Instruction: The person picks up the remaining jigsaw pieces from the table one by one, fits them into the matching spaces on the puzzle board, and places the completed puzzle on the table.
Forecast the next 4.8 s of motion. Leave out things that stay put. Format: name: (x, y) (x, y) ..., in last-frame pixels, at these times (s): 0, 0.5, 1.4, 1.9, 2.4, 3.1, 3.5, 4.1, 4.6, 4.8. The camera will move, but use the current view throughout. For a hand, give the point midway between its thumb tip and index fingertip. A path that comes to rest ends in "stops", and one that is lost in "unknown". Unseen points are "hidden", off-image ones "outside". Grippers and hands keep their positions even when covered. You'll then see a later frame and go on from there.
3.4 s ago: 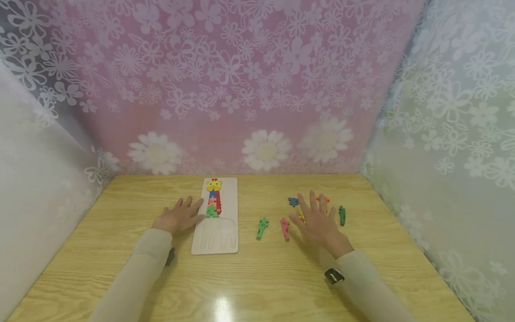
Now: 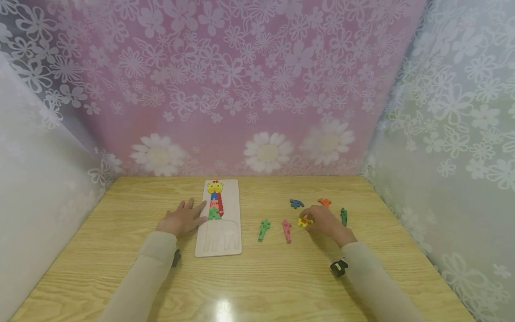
yellow puzzle piece with red spots: (305, 223) (305, 222) (295, 216) (284, 214) (271, 215) (259, 217) (251, 221) (239, 223) (227, 224) (224, 225)
right hand: (307, 223) (307, 222) (295, 216) (286, 214) (273, 216) (261, 219) (253, 222) (241, 224) (230, 226) (226, 225)

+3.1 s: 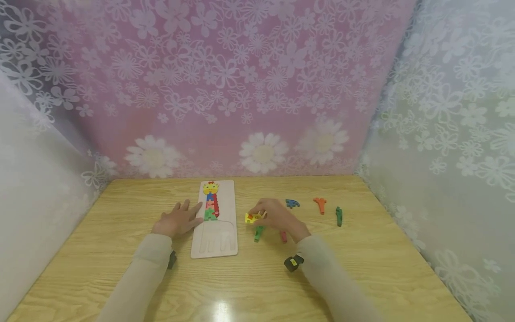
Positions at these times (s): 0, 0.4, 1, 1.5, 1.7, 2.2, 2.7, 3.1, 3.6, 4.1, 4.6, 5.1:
yellow puzzle piece with red spots: (254, 217) (246, 221) (235, 223) (222, 225) (219, 226) (213, 225) stops
right hand: (256, 219) (248, 222) (236, 224) (225, 226) (221, 226) (216, 226) stops

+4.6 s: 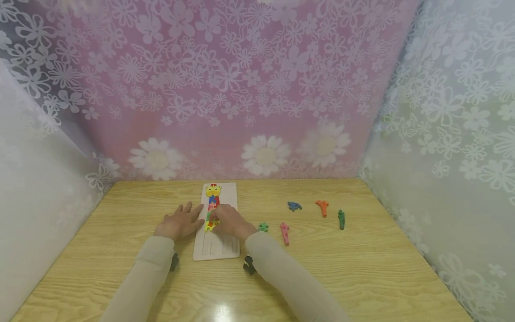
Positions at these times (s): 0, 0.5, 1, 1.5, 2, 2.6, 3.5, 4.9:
blue curved puzzle piece: (295, 206) (295, 206) (295, 206) (295, 206) (295, 206) (294, 206) (294, 205) (273, 204)
right hand: (217, 226) (217, 226) (218, 227) (221, 225) (234, 215) (265, 203) (294, 206) (272, 206)

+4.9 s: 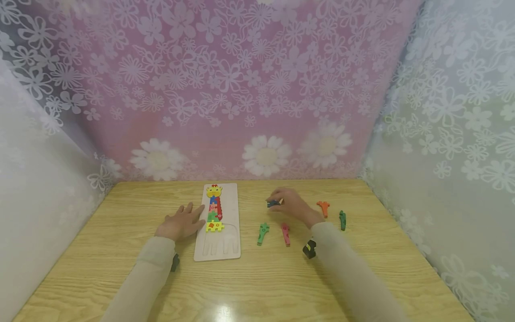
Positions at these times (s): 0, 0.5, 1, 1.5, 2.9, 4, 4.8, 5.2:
blue curved puzzle piece: (274, 203) (262, 208) (254, 207) (245, 208) (229, 222) stops
right hand: (273, 205) (261, 211) (252, 210) (244, 212) (228, 226) (228, 228) (228, 225) (242, 217)

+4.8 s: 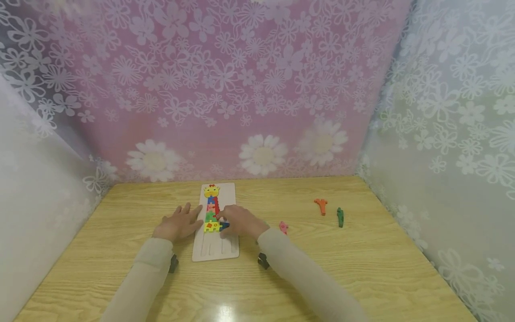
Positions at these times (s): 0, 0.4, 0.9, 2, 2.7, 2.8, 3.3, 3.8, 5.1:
pink leg puzzle piece: (283, 228) (283, 228) (283, 228) (282, 232) (271, 230) (269, 230) (260, 232) (246, 235) (208, 241)
right hand: (225, 226) (239, 218) (261, 224) (285, 235) (274, 230) (272, 230) (264, 234) (250, 235) (211, 244)

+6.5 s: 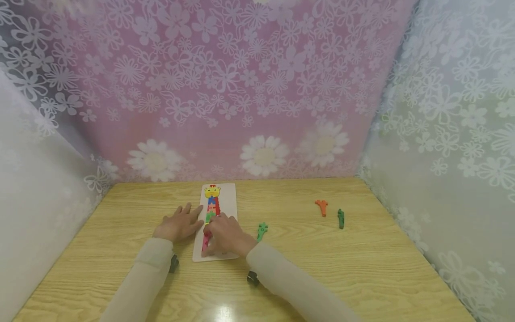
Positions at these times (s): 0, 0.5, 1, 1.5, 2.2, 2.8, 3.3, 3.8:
light green leg puzzle piece: (262, 231) (262, 231) (262, 231) (261, 232) (256, 234) (251, 232) (247, 232) (244, 232)
right hand: (209, 245) (218, 233) (247, 220) (264, 234) (259, 235) (253, 233) (250, 233) (246, 233)

